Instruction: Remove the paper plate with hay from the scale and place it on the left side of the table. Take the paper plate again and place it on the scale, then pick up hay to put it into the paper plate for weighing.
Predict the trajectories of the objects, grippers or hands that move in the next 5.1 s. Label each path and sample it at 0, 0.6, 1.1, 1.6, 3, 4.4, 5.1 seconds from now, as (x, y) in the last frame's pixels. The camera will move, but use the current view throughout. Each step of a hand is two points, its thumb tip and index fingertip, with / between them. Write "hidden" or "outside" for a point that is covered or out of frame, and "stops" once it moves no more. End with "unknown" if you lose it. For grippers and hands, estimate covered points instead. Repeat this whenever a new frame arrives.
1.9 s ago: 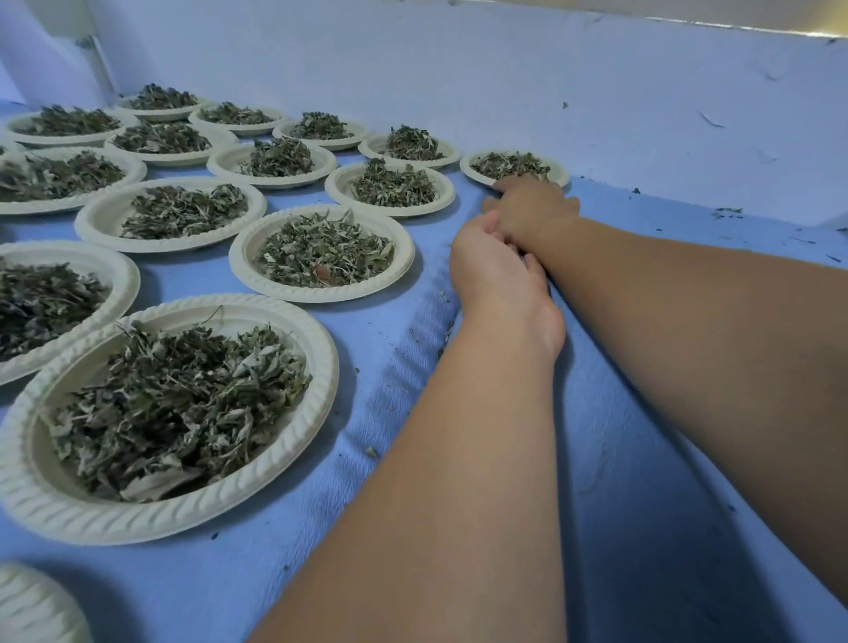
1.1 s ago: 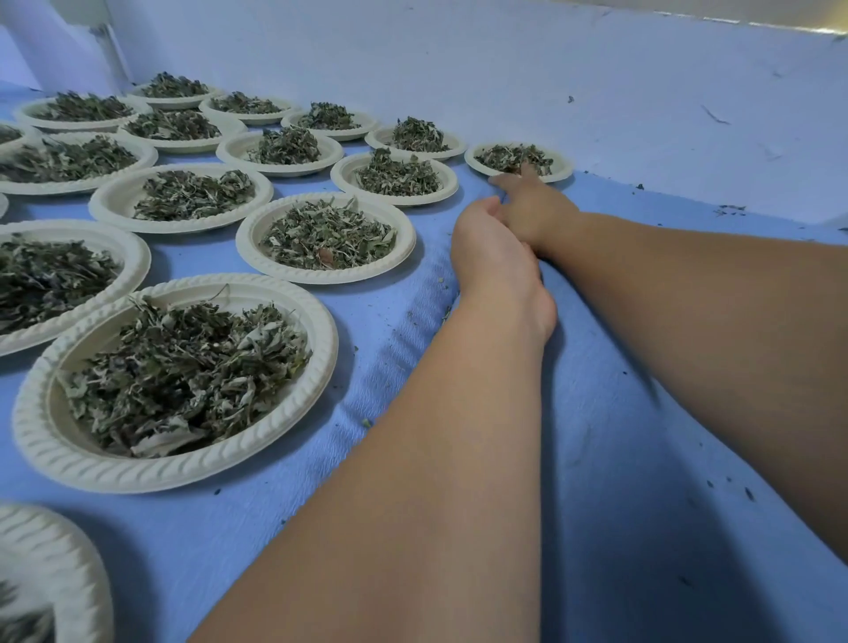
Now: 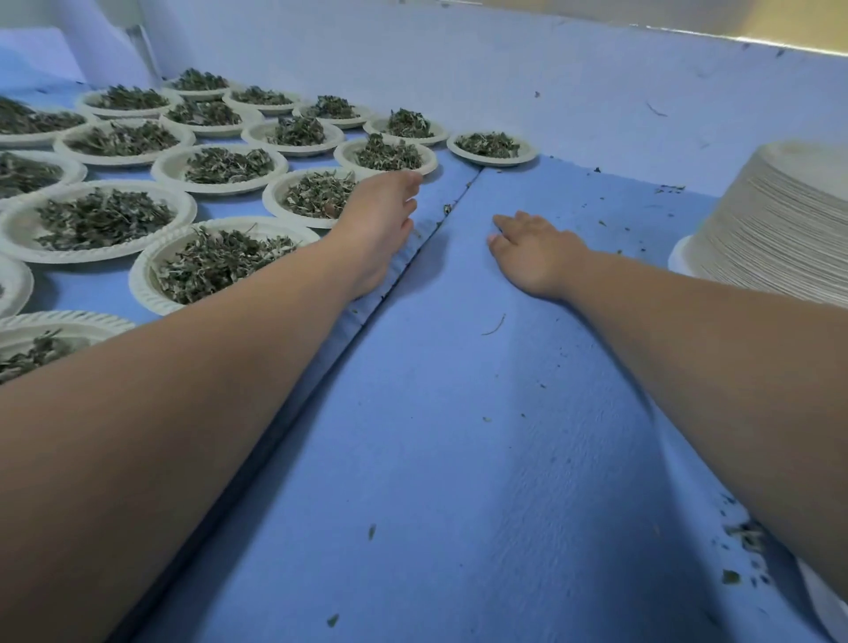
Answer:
left hand: (417, 180)/(421, 181) (476, 222)/(496, 200) (810, 200)/(806, 156) outside outside outside (779, 378)/(842, 346)
right hand: (494, 234)/(499, 214) (502, 268)/(503, 252) outside outside outside outside outside

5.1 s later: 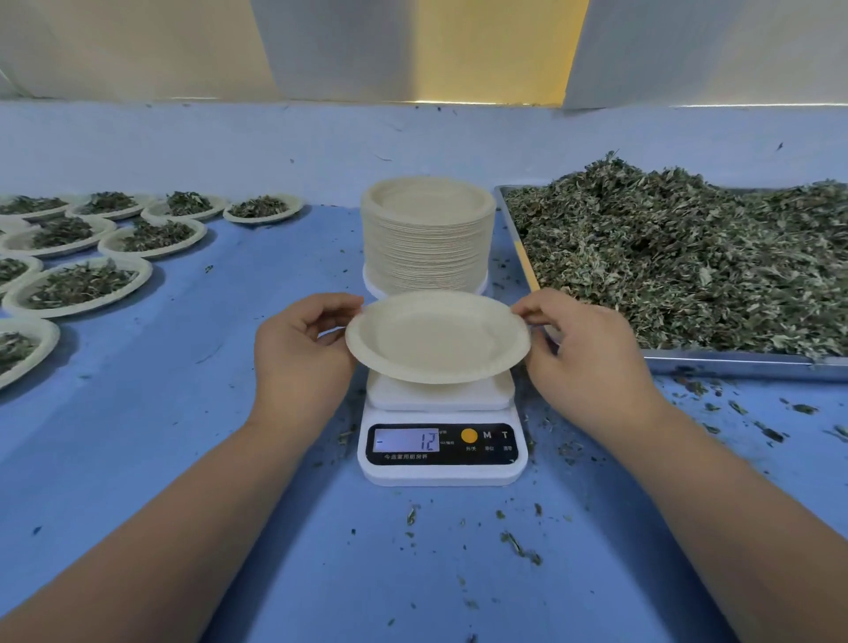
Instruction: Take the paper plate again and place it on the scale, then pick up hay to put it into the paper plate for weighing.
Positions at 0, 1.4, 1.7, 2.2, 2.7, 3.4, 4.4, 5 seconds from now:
paper plate: (437, 335) (436, 356) stops
handful of hay: hidden hidden hidden hidden hidden hidden (569, 267) (586, 218)
left hand: (360, 332)/(360, 304) (323, 340)/(339, 320) (323, 342)/(342, 321) (322, 340)/(344, 321) (324, 343)/(349, 323) (330, 339)/(351, 323) stops
right hand: (534, 329)/(513, 314) (564, 321)/(538, 303) (562, 327)/(538, 302) (508, 423)/(462, 302) (499, 427)/(465, 294) (551, 288)/(544, 246) (566, 270)/(558, 248) (578, 224)/(573, 198)

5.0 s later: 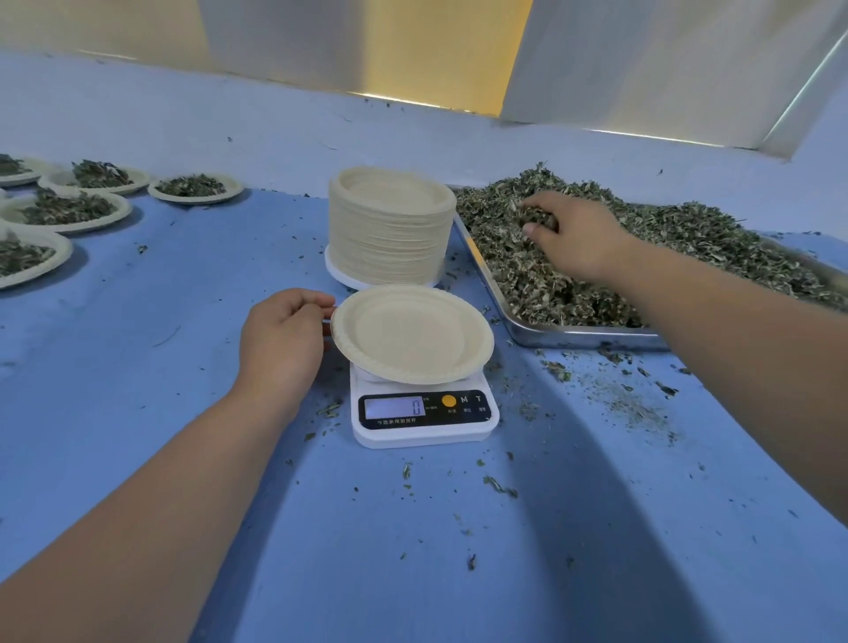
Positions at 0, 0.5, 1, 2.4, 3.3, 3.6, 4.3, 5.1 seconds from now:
handful of hay: (534, 217) (420, 238) (427, 336) stops
left hand: (305, 317)/(332, 304) (306, 318)/(332, 304) (308, 318)/(332, 307) (357, 301)/(382, 295) (335, 300)/(364, 290) (323, 297)/(360, 287) (338, 303)/(364, 287) (340, 304)/(368, 287)
right hand: (528, 222)/(523, 200) (422, 255)/(402, 217) (428, 248)/(419, 201) (429, 316)/(421, 291) (418, 265)/(410, 250) (426, 254)/(420, 240) (438, 262)/(413, 248) (452, 268)/(408, 265)

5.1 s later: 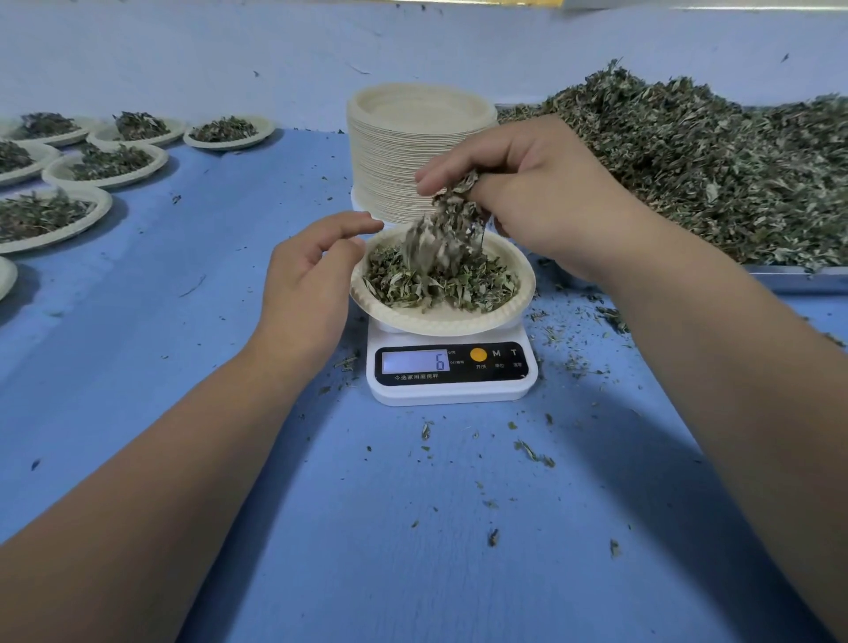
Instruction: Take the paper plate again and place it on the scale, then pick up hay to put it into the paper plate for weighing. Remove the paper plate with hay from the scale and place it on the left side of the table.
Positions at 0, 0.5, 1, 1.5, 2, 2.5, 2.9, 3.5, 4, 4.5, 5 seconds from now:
paper plate: (443, 281) (443, 281) (443, 281) (443, 281) (443, 281) (443, 281) (444, 279) (336, 246) (177, 226) (191, 176) (189, 166)
handful of hay: (441, 278) (441, 278) (441, 278) (441, 278) (441, 278) (441, 278) (442, 278) (332, 246) (183, 227) (193, 175) (188, 164)
small tuft of hay: (453, 215) (467, 196) (451, 229) (453, 195) hidden hidden hidden hidden hidden hidden hidden
left hand: (352, 245)/(383, 224) (358, 243)/(395, 232) (367, 232)/(395, 237) (421, 256)/(455, 250) (398, 235)/(436, 231) (406, 241)/(440, 240) (354, 221)/(364, 209) (263, 229)/(285, 198) (91, 207)/(118, 206) (128, 215)/(138, 190) (132, 217)/(128, 194)
right hand: (482, 195)/(424, 193) (490, 186)/(448, 147) (459, 229)/(426, 210) (458, 199)/(435, 179) (581, 200)/(580, 180) (517, 177)/(503, 181) (549, 233)/(545, 245) (384, 305)/(397, 274) (211, 261)/(241, 243) (203, 202)/(237, 185) (197, 191)/(233, 166)

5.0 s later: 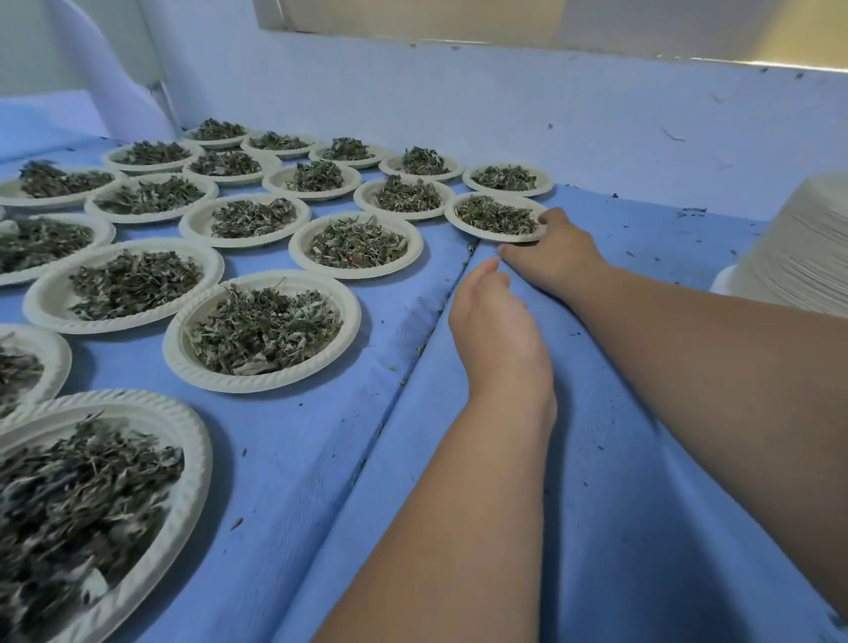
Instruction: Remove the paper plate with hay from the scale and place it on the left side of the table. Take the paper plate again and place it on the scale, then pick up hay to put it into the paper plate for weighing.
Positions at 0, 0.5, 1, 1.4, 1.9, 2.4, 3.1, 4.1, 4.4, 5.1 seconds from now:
left hand: (496, 281)/(502, 256) (497, 279)/(508, 265) (510, 276)/(521, 263) (591, 280)/(590, 231) outside outside outside outside (822, 434)/outside (774, 393)/(800, 390)
right hand: (503, 245)/(534, 223) (504, 235)/(546, 228) (517, 248)/(554, 226) (617, 264)/(609, 220) outside outside outside outside outside outside

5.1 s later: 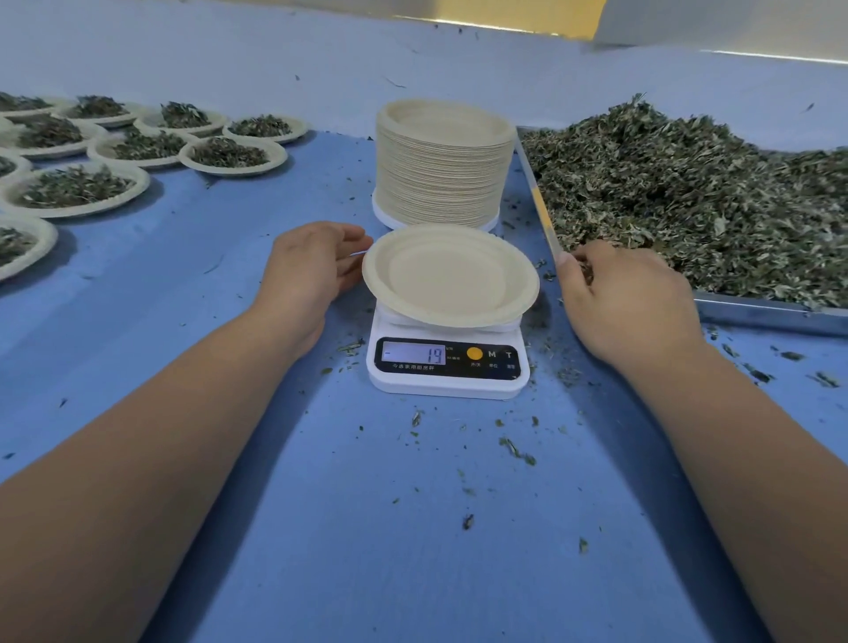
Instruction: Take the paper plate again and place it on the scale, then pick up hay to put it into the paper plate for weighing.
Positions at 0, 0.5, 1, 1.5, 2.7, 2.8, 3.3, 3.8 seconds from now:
handful of hay: hidden hidden hidden hidden (578, 179) (531, 166) (452, 276) (452, 276)
left hand: (334, 237)/(359, 235) (337, 238)/(361, 237) (334, 239)/(357, 235) (337, 239)/(357, 234) (346, 255)/(359, 235) (348, 255)/(359, 236) (355, 252)/(365, 237) (365, 252)/(384, 221)
right hand: (570, 256)/(586, 271) (563, 260)/(595, 292) (542, 237)/(584, 236) (565, 237)/(576, 270) (591, 145)/(594, 187) (542, 117)/(554, 166) (474, 177)/(475, 196) (563, 248)/(593, 295)

